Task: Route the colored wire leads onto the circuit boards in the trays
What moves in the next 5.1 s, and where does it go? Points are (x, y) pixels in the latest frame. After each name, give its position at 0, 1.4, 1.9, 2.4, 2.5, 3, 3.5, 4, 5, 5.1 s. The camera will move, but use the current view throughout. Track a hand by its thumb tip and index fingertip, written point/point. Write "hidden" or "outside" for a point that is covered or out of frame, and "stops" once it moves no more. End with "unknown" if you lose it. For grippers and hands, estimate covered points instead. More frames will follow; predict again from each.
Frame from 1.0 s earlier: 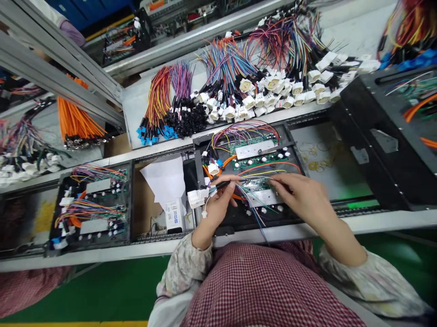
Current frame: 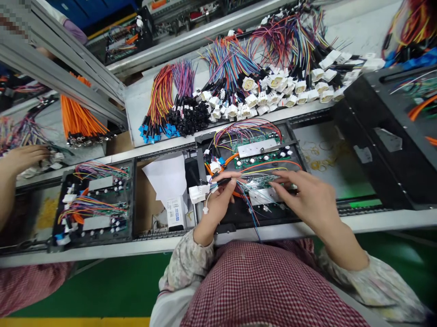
right hand: (272, 180)/(271, 173) (268, 181)/(266, 181) (270, 181)/(266, 181) (266, 178)/(264, 179) (267, 178)/(267, 179) (263, 179)/(269, 182) (269, 187)/(272, 183) (273, 178)/(270, 179) (287, 177)/(285, 176) (286, 178)/(284, 176)

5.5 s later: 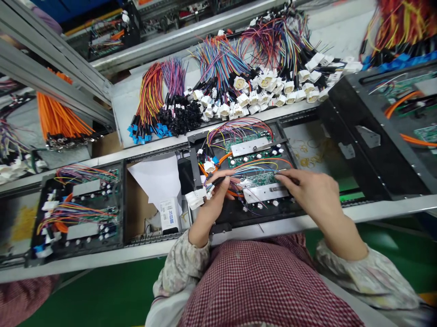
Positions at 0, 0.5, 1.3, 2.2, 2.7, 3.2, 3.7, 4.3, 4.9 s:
right hand: (280, 175)/(281, 175) (248, 182)/(247, 183) (247, 186)/(246, 188) (247, 190)/(247, 192) (259, 194)/(266, 199) (272, 176)/(271, 174) (271, 176)/(269, 176) (270, 178)/(267, 176) (271, 180)/(273, 176)

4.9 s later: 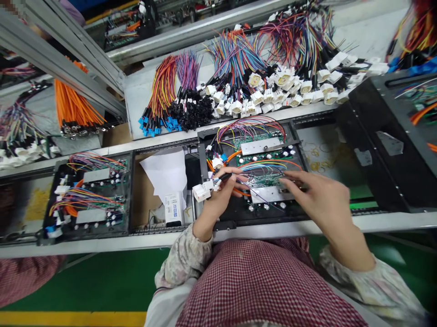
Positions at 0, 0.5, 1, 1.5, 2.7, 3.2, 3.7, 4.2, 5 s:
multicolored wire harness with white connectors: (232, 174) (236, 175) (234, 173) (235, 173) (215, 180) stops
purple wire harness with black connectors: hidden hidden hidden hidden (245, 215) (229, 186) (227, 184) stops
left hand: (238, 173)/(239, 174) (230, 180)/(238, 171) (225, 181)/(238, 171) (238, 205)/(231, 188) (223, 188)/(241, 212) (230, 183)/(236, 179) (226, 181)/(231, 177) (225, 184)/(232, 181) (223, 183)/(230, 182)
right hand: (281, 181)/(282, 176) (276, 179)/(273, 179) (272, 179)/(271, 180) (227, 81)/(228, 78) (261, 220)/(256, 224) (262, 198)/(256, 200) (287, 202)/(283, 201) (285, 193)/(281, 186) (249, 193)/(253, 196)

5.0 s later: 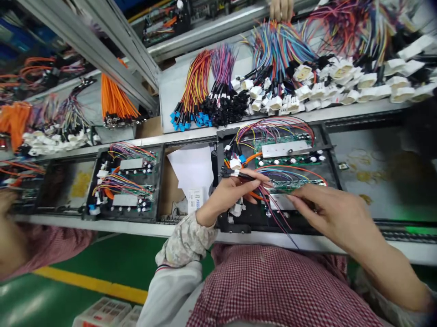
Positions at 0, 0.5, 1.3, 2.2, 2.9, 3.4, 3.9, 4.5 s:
purple wire harness with black connectors: (259, 183) (256, 177) (249, 175) (251, 173) stops
left hand: (262, 182)/(268, 182) (259, 177)/(264, 175) (255, 173)/(260, 170) stops
right hand: (289, 195)/(292, 199) (285, 185)/(281, 184) (296, 188)/(294, 188) (287, 188)/(282, 187) (280, 187)/(277, 188) (280, 196)/(284, 199) (295, 187)/(294, 188) (294, 199)/(299, 206)

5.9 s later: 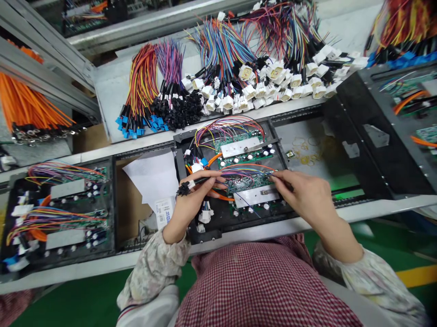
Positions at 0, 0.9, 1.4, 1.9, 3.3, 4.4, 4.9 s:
red and yellow wire harness with blue connector: hidden hidden hidden hidden (130, 120) (286, 240) (217, 198)
left hand: (217, 178)/(221, 175) (218, 178)/(221, 176) (217, 177)/(221, 175) (209, 194)/(223, 179) (145, 117)/(138, 115) (293, 261)/(289, 226) (221, 198)/(222, 196)
right hand: (274, 179)/(271, 178) (273, 179)/(270, 178) (274, 178)/(272, 175) (248, 188)/(245, 186) (265, 205)/(252, 196) (299, 238)/(282, 237) (265, 205)/(261, 207)

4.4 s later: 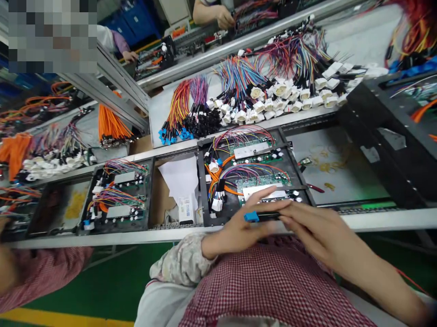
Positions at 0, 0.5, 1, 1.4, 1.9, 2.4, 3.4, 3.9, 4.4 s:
red and yellow wire harness with blue connector: (277, 215) (227, 185) (225, 186) (224, 185) (223, 180) (222, 178) (221, 181) stops
left hand: (277, 226)/(282, 206) (228, 183)/(230, 184) (221, 186)/(224, 179) (222, 185)/(224, 178) (221, 178)/(221, 173) (223, 177)/(222, 173) (223, 180)/(220, 176) (224, 182)/(218, 182) (223, 181)/(218, 182)
right hand: (287, 214)/(276, 216) (266, 193)/(265, 197) (243, 186)/(243, 187) (242, 189)/(242, 189) (307, 172)/(313, 177) (299, 176)/(300, 177) (296, 178)/(290, 177) stops

